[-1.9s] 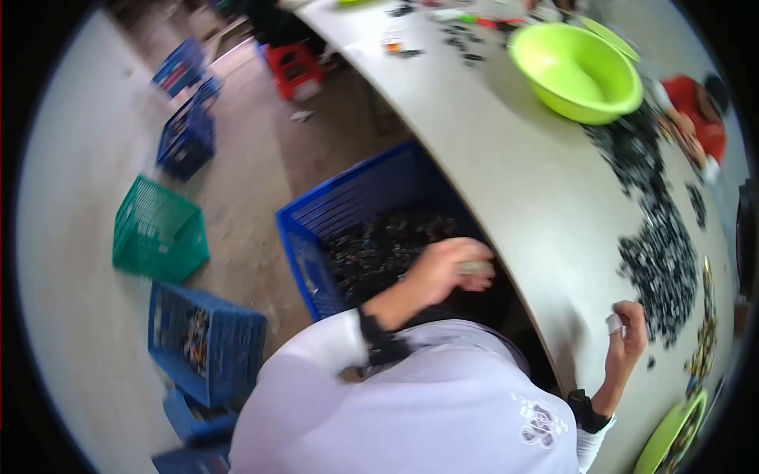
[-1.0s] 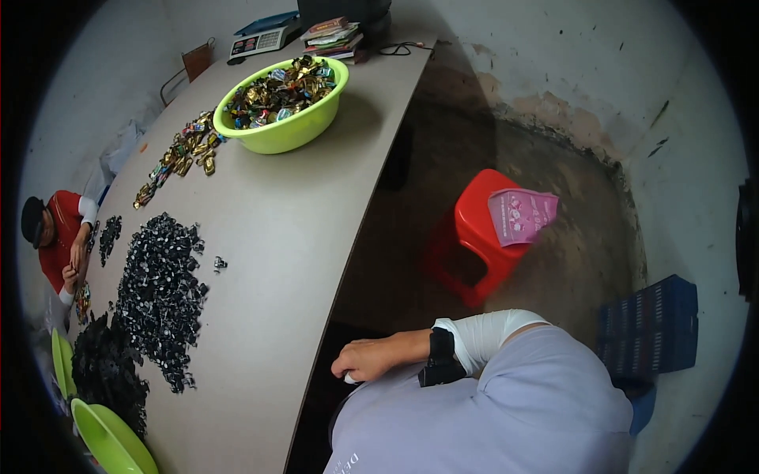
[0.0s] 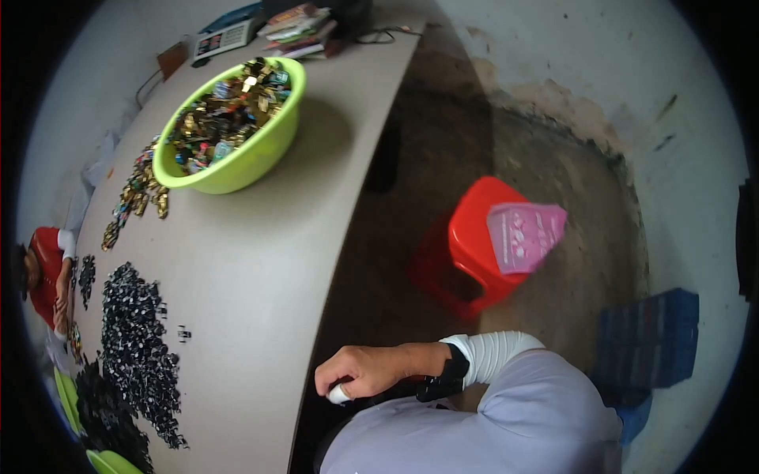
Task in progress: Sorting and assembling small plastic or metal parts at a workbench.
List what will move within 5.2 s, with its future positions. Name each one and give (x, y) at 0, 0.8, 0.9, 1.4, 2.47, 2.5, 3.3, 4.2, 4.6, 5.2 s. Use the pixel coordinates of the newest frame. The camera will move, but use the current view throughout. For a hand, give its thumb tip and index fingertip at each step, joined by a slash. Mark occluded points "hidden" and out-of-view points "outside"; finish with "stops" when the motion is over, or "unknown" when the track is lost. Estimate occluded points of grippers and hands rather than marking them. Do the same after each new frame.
pink printed bag: (525, 236) (529, 240) (531, 242) (551, 225) (523, 232) (523, 229) (506, 250) outside outside hidden
left hand: outside/(297, 455) (358, 375)/(357, 354) (367, 377)/(364, 360) (408, 334)/(407, 331) (391, 340)/(393, 335) (388, 343)/(390, 337) (270, 442)/(277, 429) outside/(218, 465) outside outside
right hand: (336, 398)/(331, 396) (561, 239)/(557, 233) (565, 239)/(562, 233) (518, 232)/(511, 219) (532, 210)/(525, 211) (537, 204)/(530, 206) (534, 193)/(538, 175) (487, 147)/(486, 134) (225, 279)/(205, 279) (159, 450)/(151, 458)

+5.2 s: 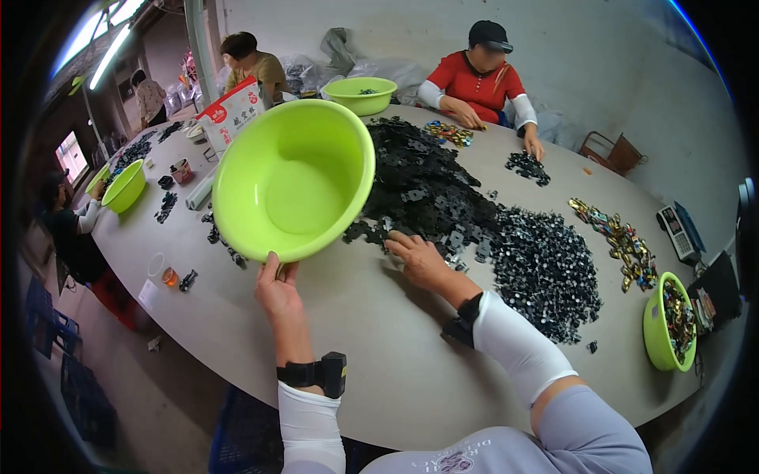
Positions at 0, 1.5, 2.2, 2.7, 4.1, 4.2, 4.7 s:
empty lime green basin: (294, 180) (262, 204) (232, 201) (239, 200) (256, 196) (262, 194) (266, 196)
flat black chassis plate: hidden hidden hidden hidden (453, 297) (474, 288) hidden
left hand: (270, 253)/(271, 247) (253, 268)/(256, 264) (228, 271)/(232, 263) (230, 268)/(235, 261) (241, 264)/(243, 258) (246, 262)/(249, 255) (247, 265)/(252, 257)
right hand: (408, 264)/(390, 247) (390, 249)/(380, 247) (488, 268)/(487, 266) (469, 280)/(471, 267) (477, 305)/(470, 304) (496, 293)/(488, 292) (453, 273)/(441, 261)

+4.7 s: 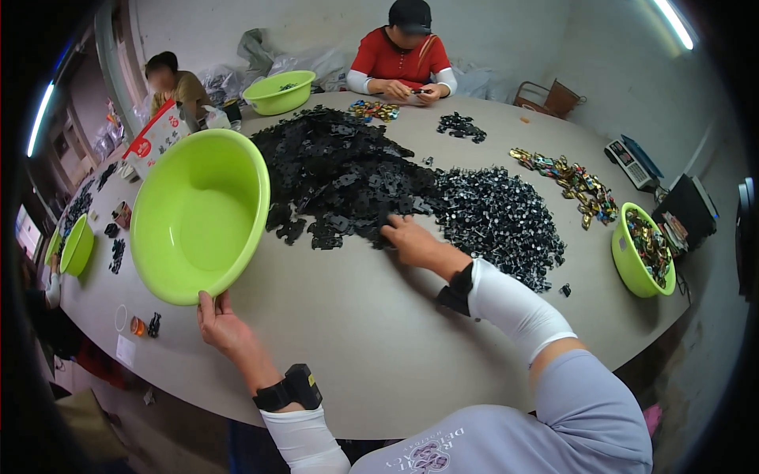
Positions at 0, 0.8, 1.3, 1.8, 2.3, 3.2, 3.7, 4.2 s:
empty lime green basin: (200, 217) (211, 209) (213, 209) (226, 209) (226, 211) (235, 214) (231, 218) (229, 213)
pile of small black and silver parts: (498, 222) (499, 206) (496, 200) (489, 197) (484, 191) (453, 186) (452, 188) (460, 182)
right hand: (403, 247)/(389, 238) (466, 238)/(456, 224) (515, 271)/(524, 241) (478, 241)/(490, 212) (490, 224)/(489, 196) (463, 171)/(471, 164) (497, 172)/(502, 166) (465, 229)/(468, 204)

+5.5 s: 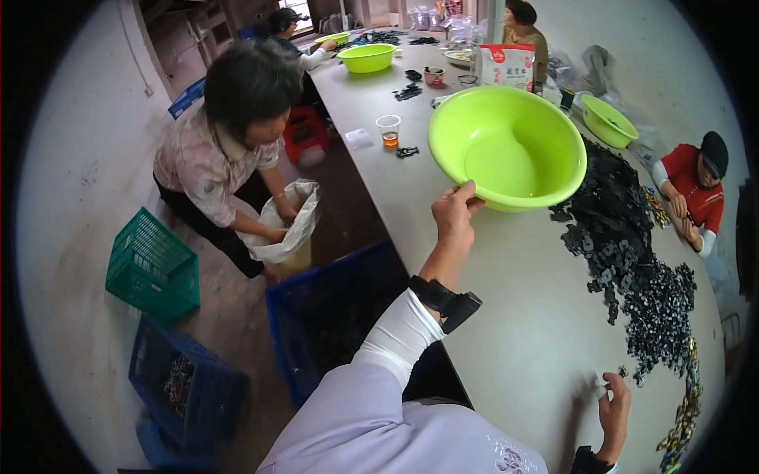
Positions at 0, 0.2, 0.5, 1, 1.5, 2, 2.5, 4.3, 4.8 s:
empty lime green basin: (506, 147) (483, 166) (465, 182) (455, 178) (472, 180) stops
left hand: (470, 182)/(472, 180) (442, 205)/(445, 203) (401, 220)/(404, 215) (384, 202)/(390, 200) (515, 306)/(523, 293) (591, 329)/(605, 311) (568, 340)/(577, 325) (481, 337)/(479, 305) (501, 358)/(511, 310)
right hand: (606, 397)/(607, 377) (599, 399)/(597, 381) (592, 404)/(592, 389) (614, 351)/(617, 338) (631, 329)/(633, 318) (610, 277)/(611, 269) (624, 312)/(622, 301) (604, 386)/(609, 376) (567, 378)/(598, 349)

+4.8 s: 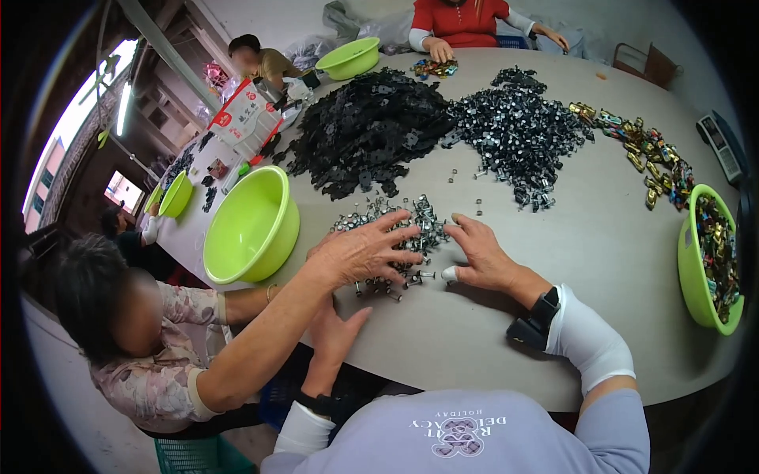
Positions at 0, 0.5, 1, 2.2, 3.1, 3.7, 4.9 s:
pile of silver wheel axles: (391, 235) (385, 239) (402, 228) (454, 177) stops
left hand: (369, 313)/(336, 278) (358, 258)/(402, 286) (404, 275)/(376, 228) (322, 258)/(310, 242) (403, 245)/(384, 210) (413, 216)/(397, 195) (360, 213)/(358, 208)
right hand: (449, 272)/(447, 226) (439, 337)/(417, 305) (426, 274)/(400, 247) (394, 209)/(392, 211) (392, 213)/(390, 212) (404, 281)/(399, 277) (444, 267)/(424, 251)

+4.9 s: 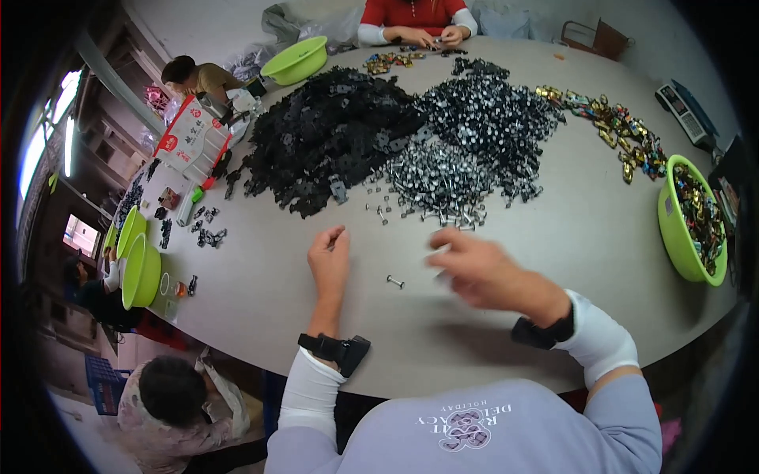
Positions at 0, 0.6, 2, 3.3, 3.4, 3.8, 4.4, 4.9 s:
flat black chassis plate: hidden hidden (447, 294) (475, 297) (474, 296) (475, 301) (475, 306) (472, 317)
silver wheel axle: (395, 282) hidden (457, 289) (489, 295) (488, 294) hidden hidden hidden
small black and silver part: hidden hidden hidden (554, 211) (541, 236) (489, 305) (480, 307) (478, 314)
left hand: (339, 229)/(336, 224) (343, 189)/(333, 188) (444, 285)/(448, 289) (463, 280)/(477, 283) (462, 280)/(477, 282) (460, 290)/(480, 291) (467, 293)/(470, 307) (469, 299)/(470, 312)
right hand: (454, 278)/(432, 265) (441, 278)/(442, 277) (477, 297)/(458, 274) (561, 213)/(551, 205) (541, 246)/(536, 235) (502, 315)/(501, 311) (496, 314)/(488, 309) (489, 316)/(481, 312)

